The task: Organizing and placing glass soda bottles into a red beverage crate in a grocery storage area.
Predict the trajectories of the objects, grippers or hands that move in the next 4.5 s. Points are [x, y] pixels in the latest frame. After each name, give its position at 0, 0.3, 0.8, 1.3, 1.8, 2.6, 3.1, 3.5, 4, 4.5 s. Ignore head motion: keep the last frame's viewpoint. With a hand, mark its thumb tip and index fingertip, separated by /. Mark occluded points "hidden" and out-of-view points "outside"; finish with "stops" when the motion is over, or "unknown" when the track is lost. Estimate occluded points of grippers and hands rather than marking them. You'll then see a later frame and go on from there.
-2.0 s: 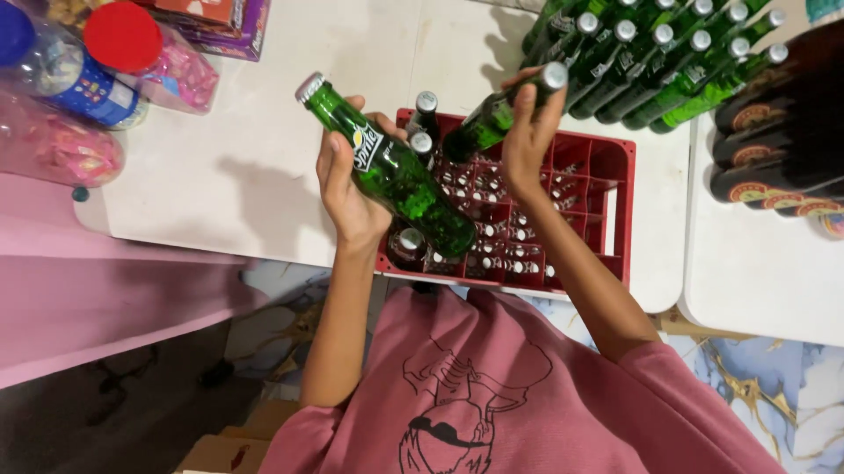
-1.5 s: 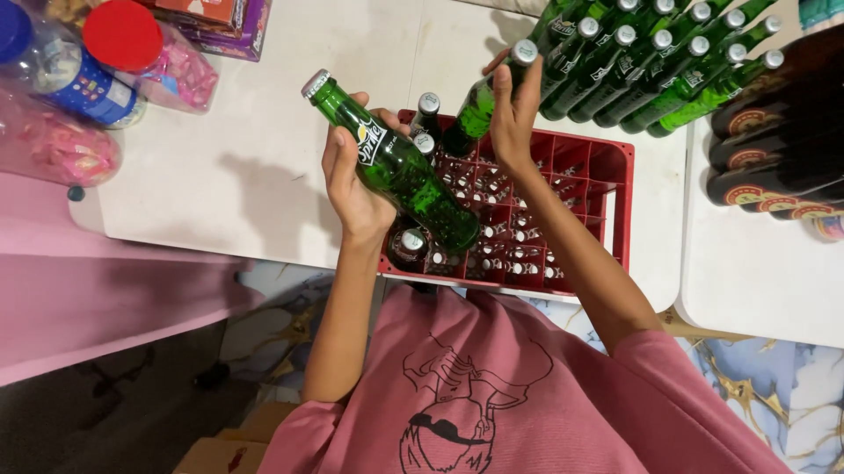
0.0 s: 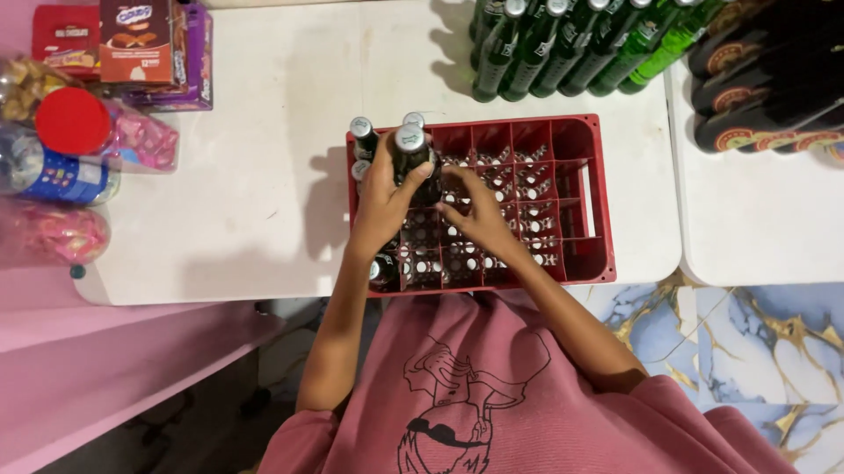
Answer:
green glass Sprite bottle: [415, 166] [412, 166] [408, 179] [413, 183] [401, 169] stops
green glass Sprite bottle: [666, 53] [666, 53] [666, 53] [666, 53] [666, 53] [668, 71] [660, 129] [672, 174] [746, 209] [736, 171]
green glass Sprite bottle: [630, 53] [630, 53] [630, 53] [630, 53] [630, 53] [624, 51] [609, 87] [595, 130] [577, 120] [508, 146]
left hand: [429, 163]/[417, 132] [427, 166]/[416, 138] [420, 180]/[407, 156] [410, 196]/[405, 169] [450, 168]/[439, 129] [680, 53]/outside [659, 68]/[650, 42] [639, 89]/[626, 66] [584, 4]/[624, 0] [470, 37]/[521, 30]
right hand: [437, 208]/[445, 168] [427, 204]/[441, 173] [437, 201]/[439, 178] [542, 163]/[542, 147] [698, 35]/[736, 12] [678, 67]/[693, 46] [679, 144]/[690, 129] [718, 174]/[720, 162] [839, 159]/[802, 145] outside/[811, 89]

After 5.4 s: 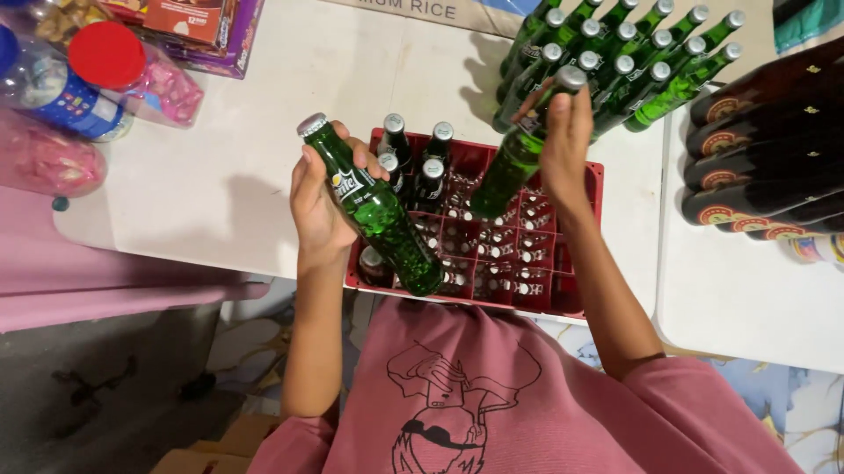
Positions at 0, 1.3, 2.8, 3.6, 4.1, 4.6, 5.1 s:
green glass Sprite bottle: [522, 151] [496, 166] [469, 155] stops
green glass Sprite bottle: [373, 211] [468, 202] [453, 212] [463, 191] stops
green glass Sprite bottle: [679, 90] [679, 90] [679, 90] [676, 97] [685, 121] [673, 199] [687, 238]
green glass Sprite bottle: [673, 63] [673, 63] [673, 63] [673, 63] [685, 76] [667, 103] [675, 138]
left hand: [305, 147]/[345, 133] [475, 164]/[488, 147] [461, 218]/[455, 194] [658, 204]/[678, 180] [698, 86]/[719, 46] [671, 100]/[681, 89] [709, 169]/[696, 153]
right hand: [562, 92]/[542, 88] [495, 160]/[508, 136] [532, 216]/[530, 203] [693, 83]/[724, 67] [701, 110]/[710, 96] [684, 194]/[685, 180] [707, 235]/[704, 226]

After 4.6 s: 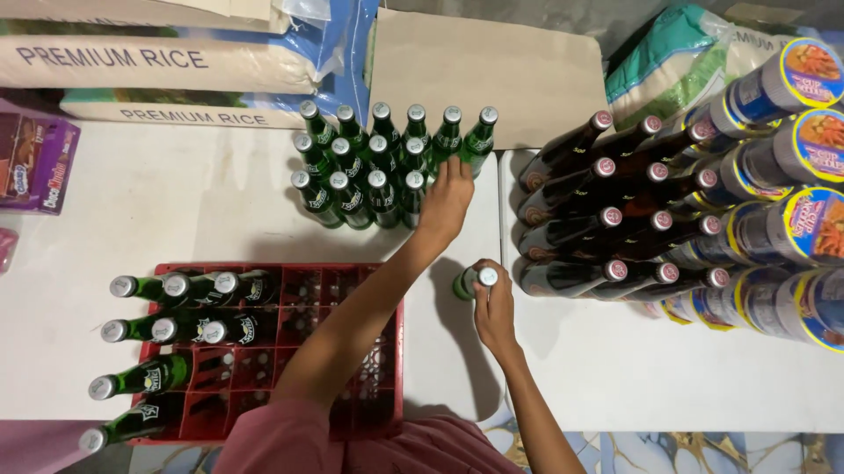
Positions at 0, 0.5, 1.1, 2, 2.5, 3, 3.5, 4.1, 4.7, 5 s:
green glass Sprite bottle: [475, 282] [490, 324] [492, 332] [434, 390] outside outside outside [44, 462] [181, 369] [212, 366]
green glass Sprite bottle: [451, 188] [459, 225] [468, 272] [198, 389] outside [23, 430] [96, 393] [120, 387] [130, 379] [130, 379]
left hand: [452, 185]/[457, 174] [489, 253]/[474, 239] [488, 287]/[480, 247] [301, 324]/[293, 297] [104, 373]/[112, 348] [147, 371]/[144, 338] [191, 362]/[181, 338] [188, 347]/[189, 343] [213, 359]/[203, 337] [207, 362]/[198, 332]
right hand: [477, 278]/[479, 262] [503, 319]/[505, 306] [502, 320]/[513, 304] [501, 341]/[513, 316] [282, 427]/[319, 380] [186, 454]/[226, 393] [149, 463]/[193, 405] [156, 409]/[187, 374] [230, 348]/[238, 330] [248, 350]/[255, 331]

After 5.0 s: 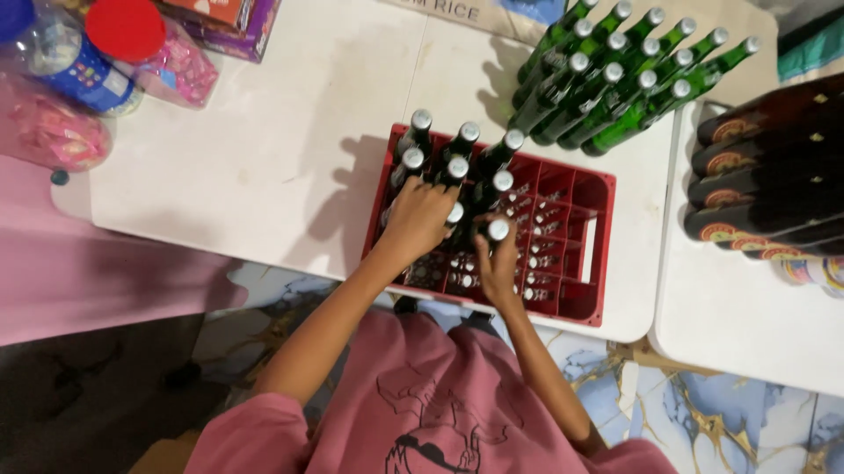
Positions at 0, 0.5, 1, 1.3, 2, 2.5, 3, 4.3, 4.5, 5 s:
green glass Sprite bottle: [489, 233] [461, 237] stops
green glass Sprite bottle: [634, 122] [634, 122] [634, 122] [634, 122] [617, 177] [619, 178] [615, 179] [479, 250] [439, 258] [410, 250]
green glass Sprite bottle: [716, 68] [716, 68] [716, 68] [716, 68] [716, 68] [716, 68] [675, 138] [705, 311] [654, 319] [572, 323]
left hand: [445, 235]/[448, 203] [454, 224]/[487, 176] [614, 232]/[626, 198] [618, 237]/[621, 209] [614, 189]/[622, 150] [650, 181]/[627, 153] [640, 181]/[626, 154] [482, 233]/[479, 210] [445, 247]/[436, 218] [426, 250]/[411, 215]
right hand: [479, 234]/[492, 218] [500, 256]/[517, 227] [640, 202]/[656, 183] [619, 131]/[650, 112] [633, 169]/[642, 147] [698, 87]/[738, 67] [663, 161]/[677, 140] [760, 292]/[738, 272] [699, 300]/[686, 278] [603, 307]/[600, 278]

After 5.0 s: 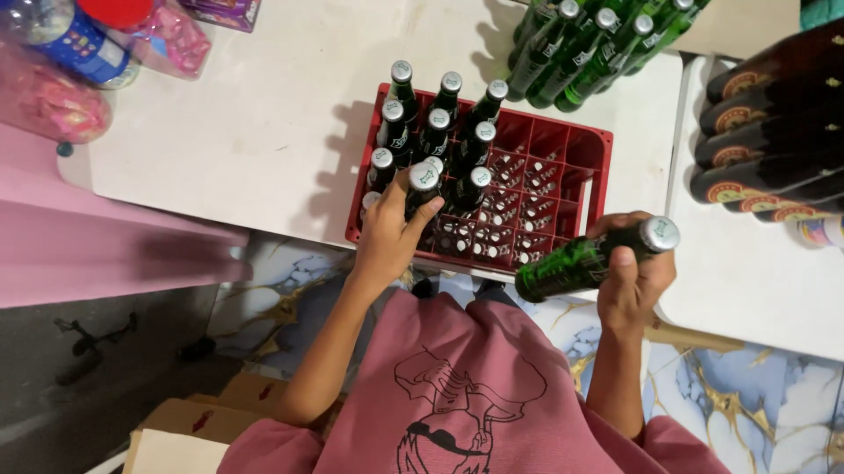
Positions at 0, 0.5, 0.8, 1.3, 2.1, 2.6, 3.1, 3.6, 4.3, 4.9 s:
green glass Sprite bottle: [422, 200] [435, 225] [424, 228] [418, 225] [402, 221] stops
green glass Sprite bottle: [591, 261] [548, 250] [533, 242] [494, 233] [472, 220] [459, 230] [439, 234] stops
green glass Sprite bottle: [663, 21] [663, 21] [663, 21] [663, 21] [663, 21] [663, 21] [663, 21] [663, 21] [667, 27] [647, 59]
green glass Sprite bottle: outside outside outside outside outside outside outside outside [672, 29] [708, 57]
left hand: [438, 199]/[422, 165] [453, 229]/[440, 200] [436, 235]/[428, 209] [434, 235]/[411, 188] [433, 243]/[423, 198] [433, 239]/[425, 200] [475, 236]/[474, 203] [603, 164]/[611, 130] [670, 40]/outside [668, 64]/[674, 35]
right hand: [624, 246]/[621, 221] [575, 238]/[568, 211] [552, 230]/[552, 205] [508, 228]/[510, 204] [471, 222]/[477, 199] [451, 236]/[455, 213] [464, 252]/[469, 213] [631, 170]/[632, 148] [662, 20]/[675, 4] [686, 73]/[696, 57]

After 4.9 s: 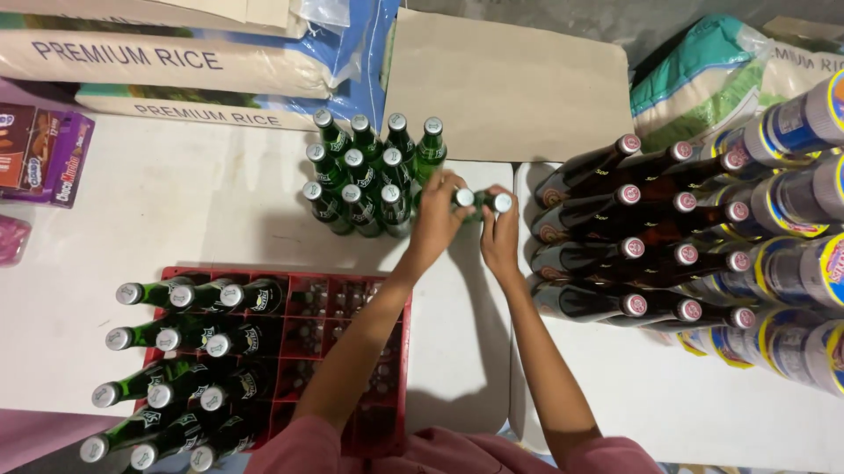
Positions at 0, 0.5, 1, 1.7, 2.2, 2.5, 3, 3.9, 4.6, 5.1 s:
green glass Sprite bottle: [446, 201] [448, 245] [350, 327] [262, 292] [289, 290] [292, 300] stops
green glass Sprite bottle: [488, 204] [479, 301] [482, 341] [452, 345] [459, 346] [473, 342] [464, 356] [342, 297] [350, 300] [356, 302]
left hand: [464, 205]/[459, 183] [460, 225]/[447, 206] [371, 270]/[359, 248] [278, 251]/[259, 243] [313, 271]/[295, 264] [308, 285]/[291, 273] [312, 301]/[284, 283] [306, 305]/[275, 285] [333, 250]/[315, 219] [373, 216]/[366, 190]
right hand: [487, 207]/[493, 193] [484, 294]/[490, 277] [494, 330]/[501, 315] [461, 329]/[467, 316] [464, 334]/[474, 322] [480, 334]/[490, 322] [468, 350]/[475, 338] [327, 300]/[331, 283] [407, 241]/[407, 232] [389, 216]/[395, 195]

